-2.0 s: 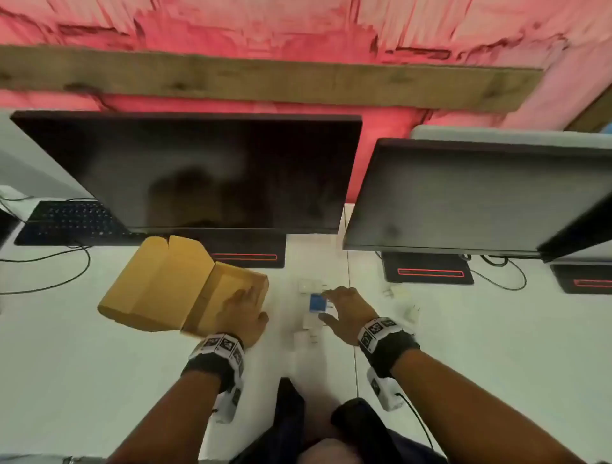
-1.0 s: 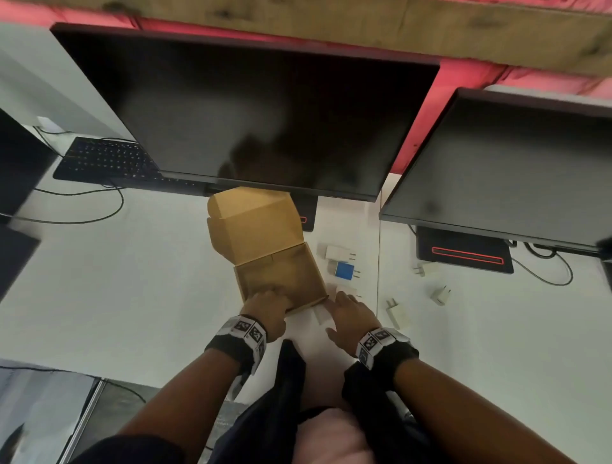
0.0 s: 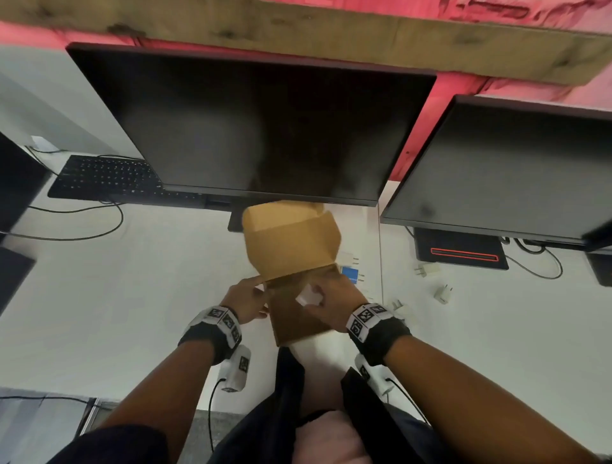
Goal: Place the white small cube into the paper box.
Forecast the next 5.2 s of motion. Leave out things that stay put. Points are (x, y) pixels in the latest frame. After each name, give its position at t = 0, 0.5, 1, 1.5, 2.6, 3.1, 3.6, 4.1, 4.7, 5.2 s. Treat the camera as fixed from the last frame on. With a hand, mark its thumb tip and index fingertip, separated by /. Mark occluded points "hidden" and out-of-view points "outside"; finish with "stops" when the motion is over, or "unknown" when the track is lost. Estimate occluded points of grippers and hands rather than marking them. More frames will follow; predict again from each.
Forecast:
brown cardboard box: (296, 273) (323, 274) (312, 276) (305, 272) (303, 271) stops
white cube charger: (309, 297) (300, 296) (290, 294) (284, 294) stops
white cube charger: (399, 310) (399, 310) (397, 304) (395, 299) (300, 290) stops
white cube charger: (377, 284) (377, 284) (377, 284) (377, 284) (377, 284) (375, 286) (373, 287) (352, 263) (313, 283) (314, 282)
left hand: (273, 291)/(275, 283) (295, 293)/(297, 284) (290, 294)/(283, 284) (282, 295)/(281, 288) (285, 295)/(283, 289) (300, 289)/(278, 284) stops
right hand: (306, 307)/(315, 296) (305, 304)/(305, 308) (350, 284)/(351, 281) (385, 304)/(391, 292) (307, 300)/(301, 292) (344, 265)/(343, 271) (361, 299)/(357, 283) (339, 273)/(344, 257) (313, 297)/(315, 285) (352, 264)/(351, 259)

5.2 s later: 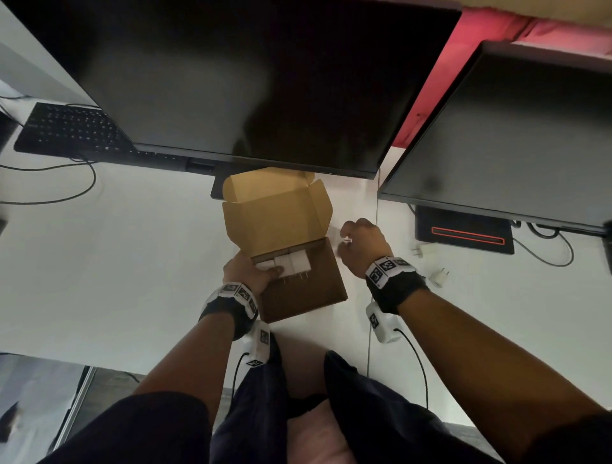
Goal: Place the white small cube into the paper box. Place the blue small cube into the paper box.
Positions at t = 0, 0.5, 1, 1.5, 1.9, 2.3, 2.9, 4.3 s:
white cube charger: (342, 239) (333, 238) (335, 243) (315, 253) stops
white cube charger: (426, 250) (426, 250) (426, 250) (426, 250) (426, 250) (415, 252) (399, 255) (277, 296)
left hand: (283, 265)/(264, 255) (282, 265)/(263, 256) (284, 266)/(263, 254) (286, 264)/(264, 254) (286, 263)/(262, 252) (285, 261)/(265, 254) (264, 271)/(262, 262) (267, 267)/(264, 262)
right hand: (342, 242)/(342, 236) (338, 243)/(336, 235) (335, 257)/(344, 253) (314, 265)/(314, 255) (321, 280)/(323, 272) (399, 256)/(401, 244) (396, 257)/(398, 251) (284, 296)/(283, 288)

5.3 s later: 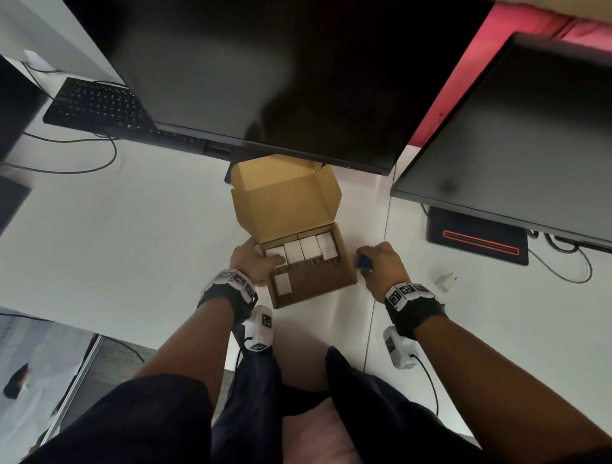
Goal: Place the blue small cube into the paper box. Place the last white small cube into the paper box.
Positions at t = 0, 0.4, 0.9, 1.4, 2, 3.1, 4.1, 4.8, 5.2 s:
brown cardboard box: (294, 231) (292, 230) (294, 230) (294, 230) (292, 231) (295, 230) (296, 230) (295, 233) (293, 250)
blue cube charger: (363, 261) (314, 265) (305, 278) (301, 277) (302, 289) stops
small white cube charger: (446, 282) (446, 282) (446, 282) (446, 282) (440, 280) (318, 272) (320, 271) (318, 290) (318, 290)
left hand: (284, 258)/(274, 248) (289, 255)/(275, 245) (289, 255)/(275, 242) (288, 253)/(274, 244) (286, 254)/(272, 242) (289, 253)/(274, 243) (289, 254)/(272, 248) (254, 213)/(255, 218) (244, 227)/(252, 231)
right hand: (365, 272)/(357, 254) (312, 281)/(314, 259) (309, 286)/(302, 274) (303, 280)/(307, 263) (433, 287)/(444, 276) (318, 273)/(315, 269) (324, 276)/(315, 268) (332, 206)/(345, 199) (332, 199)/(326, 215)

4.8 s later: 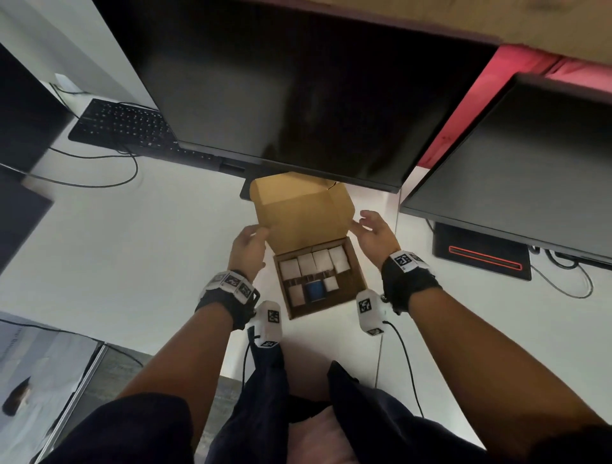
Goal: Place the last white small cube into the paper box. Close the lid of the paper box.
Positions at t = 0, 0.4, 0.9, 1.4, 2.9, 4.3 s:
brown cardboard box: (310, 246) (308, 262) (308, 275) (328, 308) (347, 278) (360, 244)
left hand: (272, 227)/(271, 232) (264, 239)/(268, 243) (244, 254)/(263, 262) (245, 264)/(279, 277) (309, 293)/(308, 293) (333, 274)/(337, 238)
right hand: (345, 221)/(357, 215) (347, 214)/(340, 229) (362, 223)/(341, 245) (400, 241)/(370, 264) (372, 314)/(374, 314) (383, 288)/(388, 261)

